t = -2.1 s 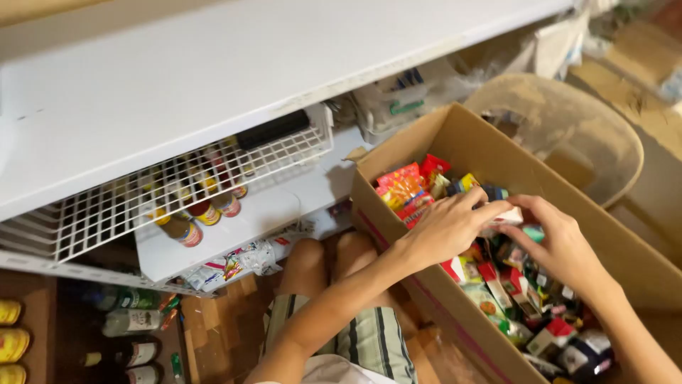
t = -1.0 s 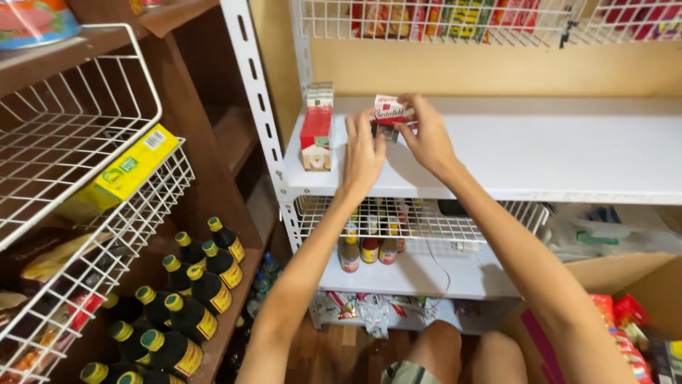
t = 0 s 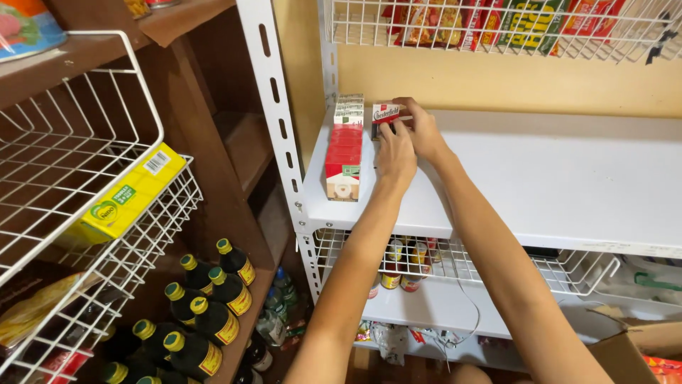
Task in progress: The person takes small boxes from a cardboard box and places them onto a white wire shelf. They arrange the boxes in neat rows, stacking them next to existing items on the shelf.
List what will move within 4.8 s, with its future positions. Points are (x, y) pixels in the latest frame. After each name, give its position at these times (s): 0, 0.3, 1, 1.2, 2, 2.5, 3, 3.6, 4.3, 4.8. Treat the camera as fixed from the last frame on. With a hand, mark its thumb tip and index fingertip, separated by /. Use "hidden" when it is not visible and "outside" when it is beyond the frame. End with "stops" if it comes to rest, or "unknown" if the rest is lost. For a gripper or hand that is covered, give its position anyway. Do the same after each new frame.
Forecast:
left hand: (405, 145)/(397, 124) (401, 144)/(391, 124) (400, 141)/(393, 126) (400, 141)/(393, 126) (402, 138)/(391, 114) (398, 135)/(386, 106) (401, 134)/(387, 103) (481, 124)/(486, 110) outside outside
right hand: (394, 123)/(396, 101) (393, 124)/(394, 101) (396, 131)/(394, 97) (397, 129)/(396, 94) (393, 129)/(393, 98) (393, 132)/(393, 98) (395, 132)/(399, 94) (493, 123)/(489, 121) outside outside

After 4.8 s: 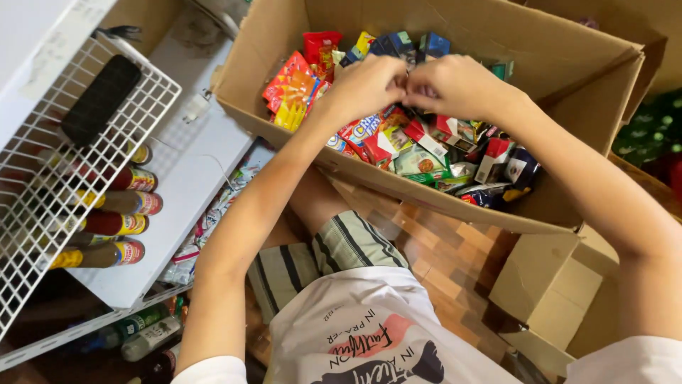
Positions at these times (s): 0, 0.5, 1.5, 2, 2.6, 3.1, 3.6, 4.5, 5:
red and white cigarette pack with yellow-green picture: (388, 144) (418, 129) (359, 109) outside outside outside outside outside outside
left hand: (402, 95)/(399, 84) (401, 163)/(406, 128) (343, 108)/(344, 76) outside outside outside outside outside outside
right hand: (406, 97)/(413, 85) (429, 151)/(440, 132) (384, 114)/(366, 55) outside outside outside outside outside outside

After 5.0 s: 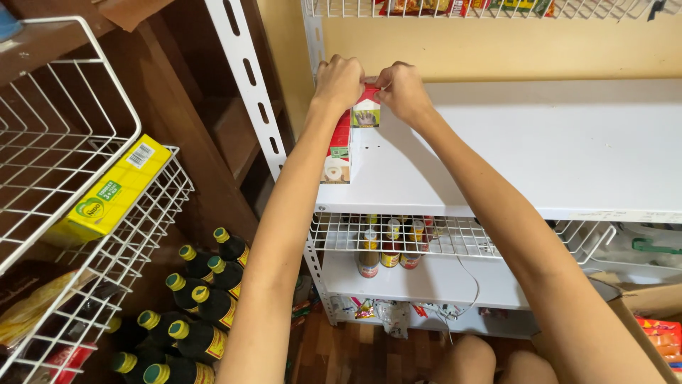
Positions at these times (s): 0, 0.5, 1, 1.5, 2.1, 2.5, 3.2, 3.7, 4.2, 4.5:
red and white cigarette pack with yellow-green picture: (365, 107) (368, 104) (367, 106) (351, 111) stops
left hand: (357, 85)/(358, 84) (356, 83)/(359, 84) (371, 70)/(373, 69) (543, 109)/(534, 103) outside outside outside outside outside outside
right hand: (380, 96)/(379, 87) (379, 95)/(380, 86) (389, 81)/(394, 69) (546, 119)/(561, 109) outside outside outside outside outside outside

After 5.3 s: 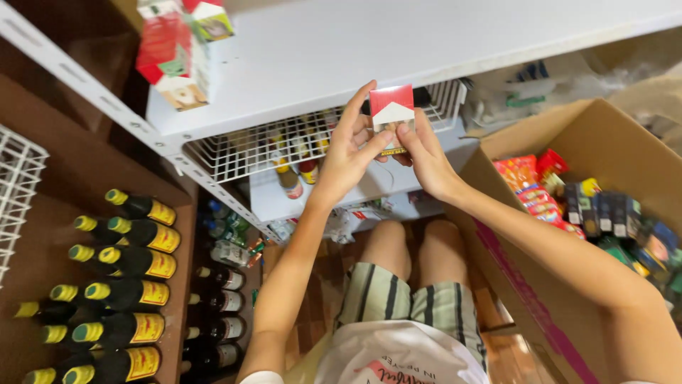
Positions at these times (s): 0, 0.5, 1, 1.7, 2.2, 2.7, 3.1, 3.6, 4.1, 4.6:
red and white cigarette pack with gray picture: (392, 117) (236, 38) outside outside outside (209, 11) (208, 11) (212, 9) (171, 13) (171, 13)
left hand: (390, 134)/(371, 83) (242, 54)/outside outside outside outside outside outside outside outside (441, 9)/(434, 3)
right hand: (403, 125)/(393, 118) (260, 43)/(254, 43) outside outside (218, 3)/outside (226, 17)/outside (224, 18)/outside (228, 22)/outside outside (435, 26)/(444, 28)

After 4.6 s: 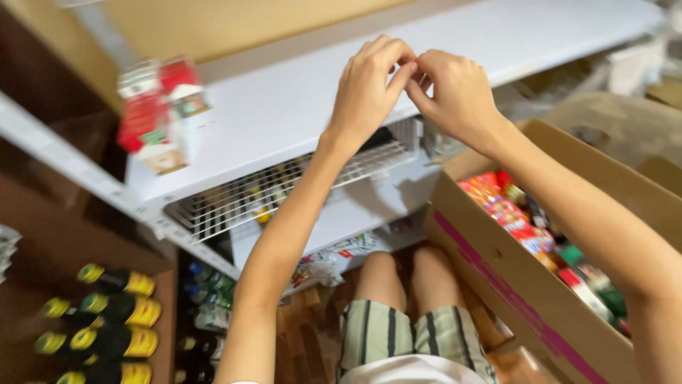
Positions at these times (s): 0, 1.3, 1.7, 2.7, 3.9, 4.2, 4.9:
red and white cigarette pack with brown picture: (579, 288) hidden hidden (641, 261) (620, 284) (606, 282) (462, 262)
left hand: (414, 68)/(407, 64) (588, 291)/(587, 282) (573, 286)/(582, 284) (620, 254)/(646, 231) (603, 296)/(610, 254) (591, 294)/(600, 249) (457, 273)/(458, 215)
right hand: (410, 80)/(417, 80) (586, 311)/(592, 309) (581, 317)/(595, 311) (629, 286)/(637, 265) (603, 307)/(647, 267) (589, 297)/(631, 261) (476, 271)/(480, 209)

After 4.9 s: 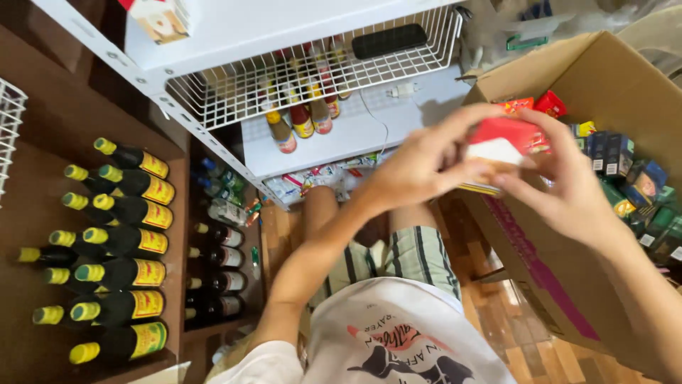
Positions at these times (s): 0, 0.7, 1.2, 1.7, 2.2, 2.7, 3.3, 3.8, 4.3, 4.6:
red and white cigarette pack with brown picture: (497, 155) (295, 110) outside outside outside outside outside outside hidden hidden
red and white cigarette pack with green sticker and beige picture: (158, 17) (158, 17) (158, 17) (158, 17) (158, 17) (148, 13) (174, 25) outside outside outside
left hand: (484, 176)/(499, 114) (290, 129)/(269, 60) outside outside outside (164, 3)/outside (191, 29)/outside (182, 17)/outside (182, 10)/outside (182, 11)/outside
right hand: (503, 179)/(524, 112) (317, 133)/(294, 61) outside outside outside outside outside outside outside outside

